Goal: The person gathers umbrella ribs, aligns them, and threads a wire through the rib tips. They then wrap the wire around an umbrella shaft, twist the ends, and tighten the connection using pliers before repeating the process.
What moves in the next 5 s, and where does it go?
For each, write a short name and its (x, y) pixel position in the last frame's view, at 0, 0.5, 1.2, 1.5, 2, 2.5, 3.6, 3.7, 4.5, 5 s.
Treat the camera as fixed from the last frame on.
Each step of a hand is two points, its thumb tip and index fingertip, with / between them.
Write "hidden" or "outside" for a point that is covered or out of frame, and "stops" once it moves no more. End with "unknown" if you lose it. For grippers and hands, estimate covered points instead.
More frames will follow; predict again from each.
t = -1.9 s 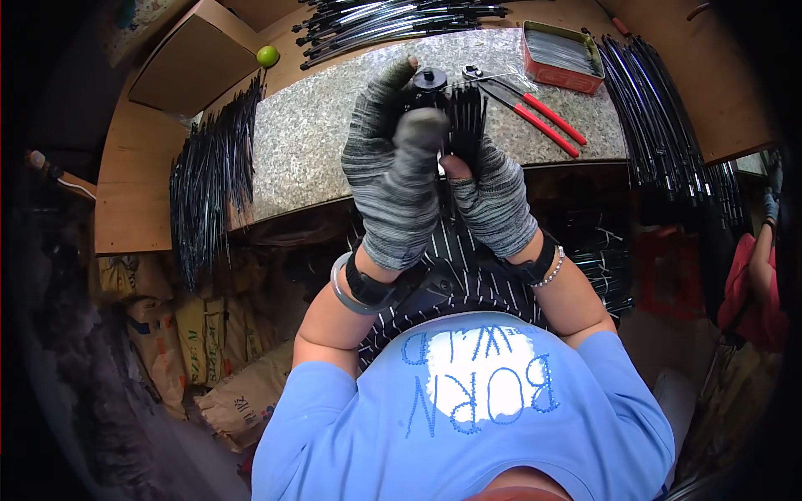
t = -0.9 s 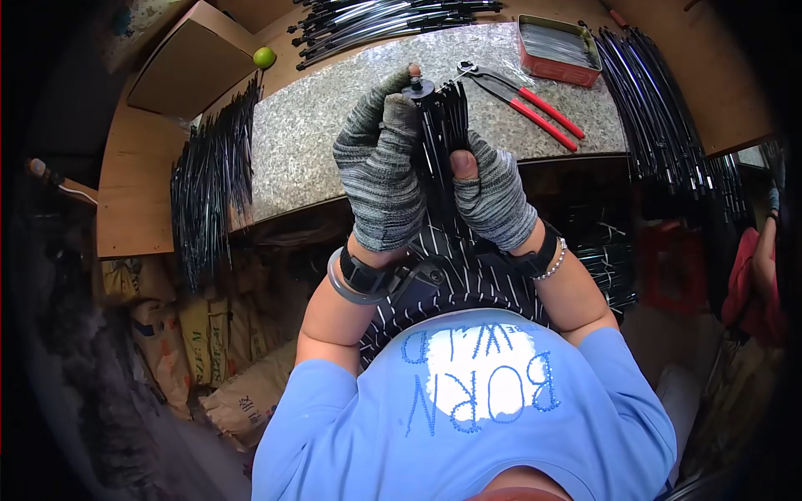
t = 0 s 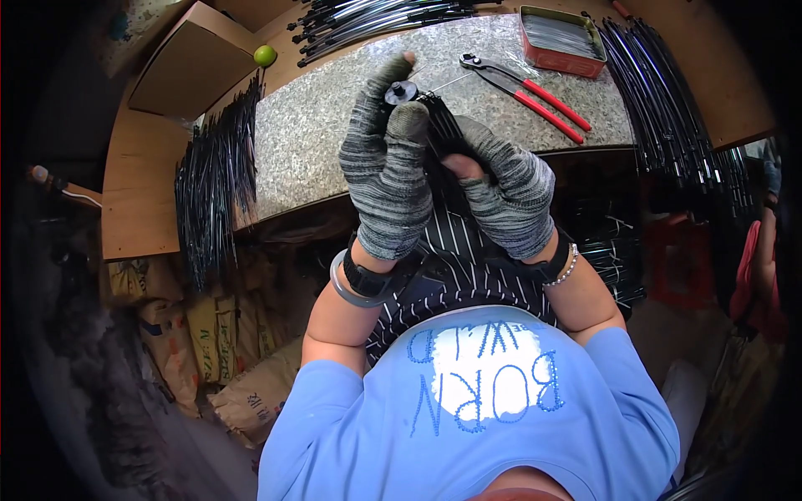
black umbrella frame (shaft with ribs): (437, 140) (438, 152) (435, 150) (435, 152) (438, 156) (413, 143) (379, 190) (376, 190) (387, 136) (383, 153)
red-handled pliers: (524, 94) (524, 94) (524, 94) (524, 94) (524, 94) (524, 94) (516, 78) (522, 78) (509, 137) (496, 184)
left hand: (428, 106)/(405, 67) (419, 123)/(407, 83) (388, 106)/(416, 75) (387, 108)/(419, 81) (382, 111)/(421, 84) (356, 99)/(417, 62) (390, 131)/(382, 117) (389, 130)/(381, 116) (415, 125)/(404, 93) (424, 140)/(411, 106)
right hand: (453, 159)/(456, 132) (455, 161)/(453, 146) (450, 157)/(457, 139) (454, 154)/(456, 139) (458, 150)/(455, 144) (439, 185)/(434, 155) (532, 126)/(542, 109) (535, 137)/(539, 116) (568, 196)/(579, 158) (543, 241)/(552, 161)

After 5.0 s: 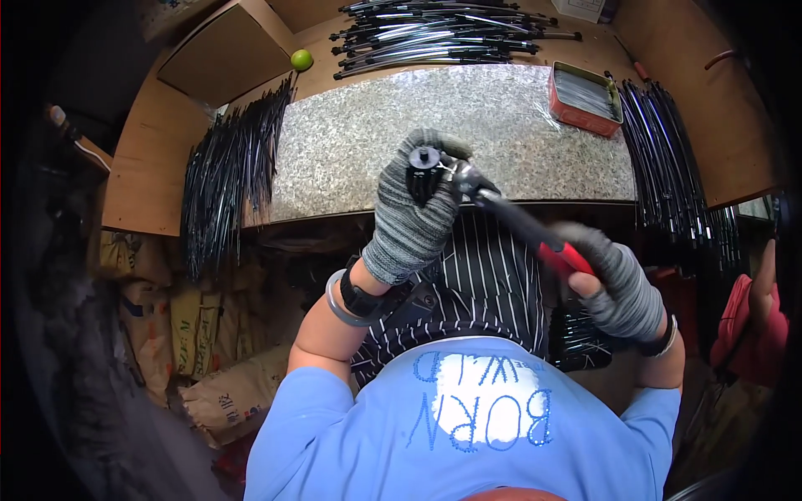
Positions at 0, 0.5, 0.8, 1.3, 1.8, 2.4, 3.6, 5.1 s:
black umbrella frame (shaft with ribs): (424, 179) (424, 175) (419, 181) (422, 181) (398, 206) (570, 95) (502, 57) (518, 74)
red-handled pliers: (520, 223) (514, 235) (511, 238) (510, 212) (526, 156) (602, 146) stops
left hand: (463, 174)/(456, 141) (465, 174)/(459, 143) (459, 176)/(451, 148) (463, 180)/(455, 145) (388, 150)/(399, 112) (488, 228)/(517, 247) (515, 66)/(494, 8) (532, 64)/outside
right hand: (553, 278)/(572, 209) (540, 335)/(524, 253) (558, 326)/(524, 275) (546, 261)/(529, 225) (562, 201)/(573, 181) (505, 118)/(500, 97) (566, 116)/(563, 93) (523, 97)/(519, 87)

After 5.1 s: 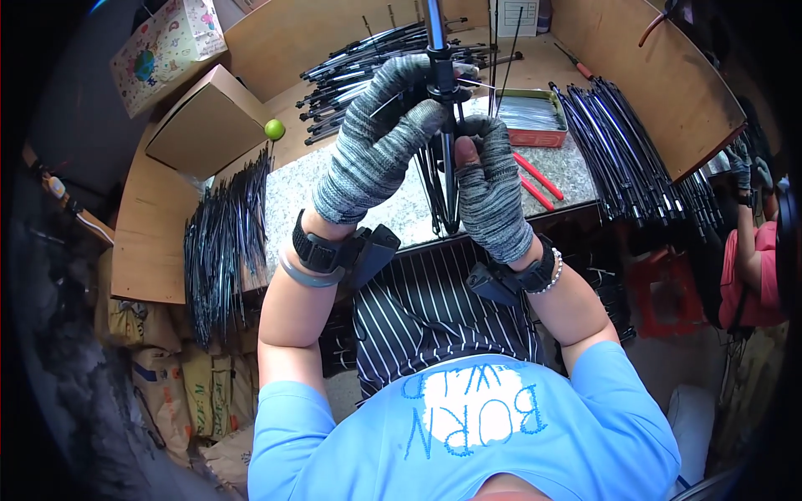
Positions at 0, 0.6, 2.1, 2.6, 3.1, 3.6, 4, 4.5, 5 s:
black umbrella frame (shaft with ribs): (442, 125) (434, 121) (400, 131) (404, 124) (409, 118) (422, 132) (418, 132) (417, 134) (419, 126)
left hand: (445, 117)/(434, 60) (432, 122)/(419, 72) (406, 146)/(379, 108) (410, 138)/(382, 106) (440, 126)/(397, 85) (379, 147)/(279, 64) (406, 145)/(372, 54) (415, 147)/(410, 88) (422, 126)/(419, 82)
right hand: (454, 141)/(452, 132) (443, 153)/(450, 140) (433, 189)/(432, 153) (436, 177)/(431, 145) (428, 174)/(428, 127) (433, 167)/(417, 128) (431, 171)/(413, 143) (439, 178)/(436, 151) (431, 174)/(438, 148)

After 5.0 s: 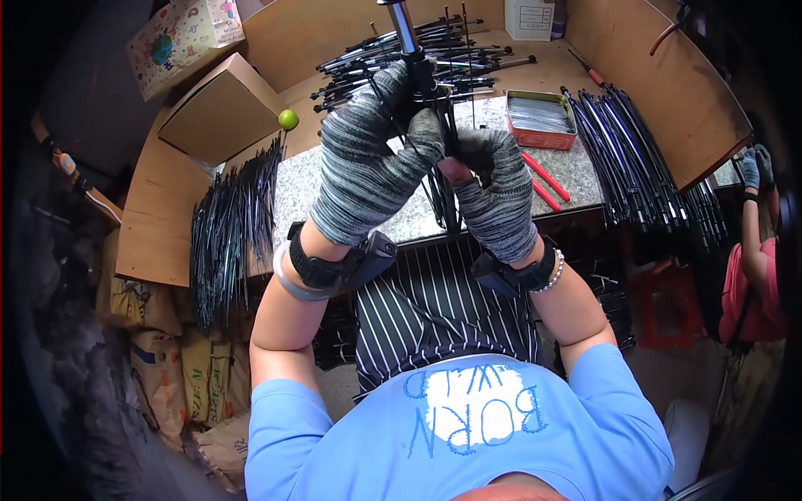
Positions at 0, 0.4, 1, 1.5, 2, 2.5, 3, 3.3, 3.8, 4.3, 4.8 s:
black umbrella frame (shaft with ribs): (432, 119) (430, 115) (410, 108) (400, 110) (408, 101) (365, 212) (376, 214) (383, 206) (384, 199) (388, 199) (383, 214)
red-handled pliers: (533, 172) (533, 172) (533, 172) (533, 172) (533, 172) (533, 172) (515, 155) (507, 152) (464, 210) (459, 211) (465, 241)
left hand: (435, 118)/(434, 76) (427, 114)/(422, 64) (435, 122)/(419, 72) (427, 123)/(412, 63) (439, 122)/(416, 69) (400, 193)/(410, 184) (414, 201)/(419, 184) (415, 194)/(422, 179) (410, 189)/(416, 173) (413, 200)/(420, 181) (415, 218)/(424, 191)
right hand: (441, 167)/(449, 142) (444, 168)/(448, 144) (438, 168)/(443, 146) (434, 176)/(439, 153) (442, 174)/(451, 153) (423, 268)/(436, 207) (525, 189)/(532, 175) (523, 172)/(529, 156) (503, 237)/(493, 210) (498, 240)/(499, 212) (498, 275)/(505, 230)

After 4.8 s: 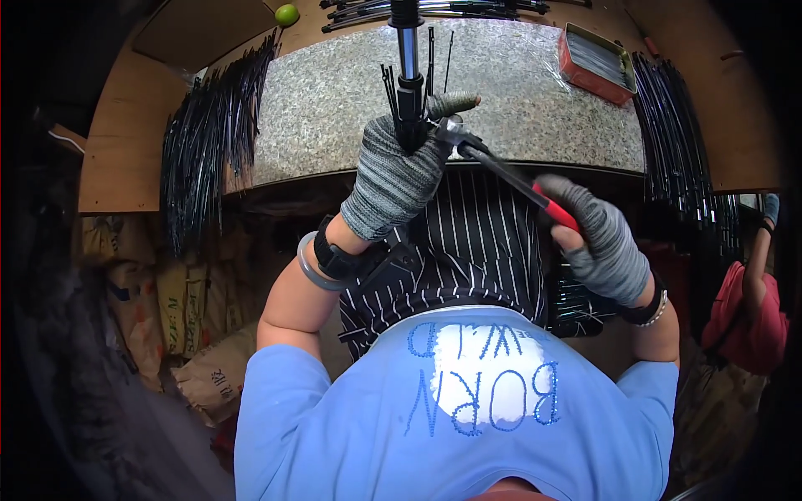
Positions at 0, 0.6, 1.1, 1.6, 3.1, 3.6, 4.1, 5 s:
black umbrella frame (shaft with ribs): (410, 123) (413, 119) (428, 128) (414, 99) (719, 137) (691, 143) hidden hidden
red-handled pliers: (511, 175) (506, 183) (518, 173) (554, 108) (566, 110) (566, 110) (560, 102) (566, 109)
left hand: (453, 135)/(471, 102) (453, 125)/(469, 97) (463, 133)/(465, 102) (475, 122)/(492, 100) (530, 278)/(538, 274) (344, 483)/(364, 443) (317, 222)/(326, 195) (175, 132)/(173, 129)
right hand: (541, 225)/(561, 175) (535, 239)/(526, 177) (552, 214)/(550, 206) (570, 138)/(589, 116) (721, 226)/(727, 216) (695, 212)/(709, 202) (582, 130)/(592, 120) (569, 135)/(584, 132)

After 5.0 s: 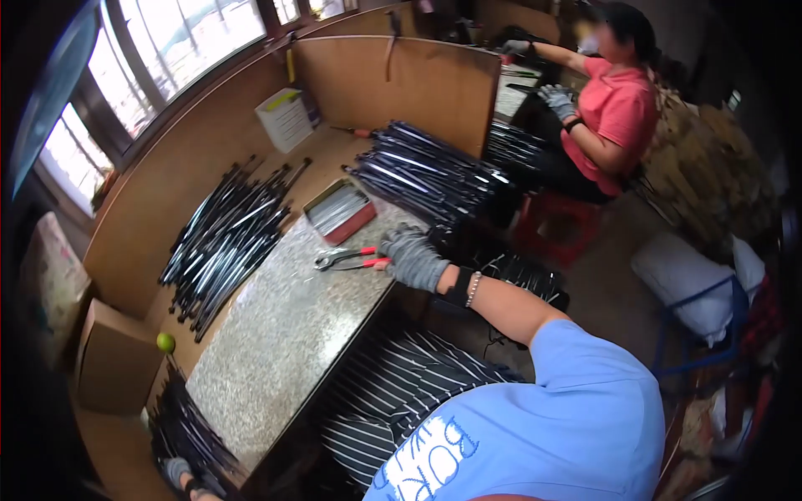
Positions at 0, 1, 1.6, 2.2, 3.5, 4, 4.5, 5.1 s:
red-handled pliers: (360, 259) (380, 242) stops
bunch of thin black umbrella ribs: hidden (204, 289) (310, 318) (314, 300) (299, 317) (370, 273) (359, 281) (362, 265)
small bunch of thin black umbrella ribs: hidden hidden hidden hidden hidden (218, 330) (245, 334) (252, 330)
left hand: (160, 455)/(156, 453) (233, 315)/(229, 294) (351, 356)/(357, 354) (356, 376)/(377, 391) (188, 272)/(156, 251) (150, 292)/(132, 275) (199, 298)/(179, 274) (213, 295)/(194, 271)
right hand: (378, 269)/(385, 255) (199, 345)/(186, 255) (240, 268)/(263, 270) (378, 293)/(372, 287) (383, 344)/(362, 340) (420, 285)/(415, 264) (411, 282)/(409, 278) (410, 274)/(416, 274)

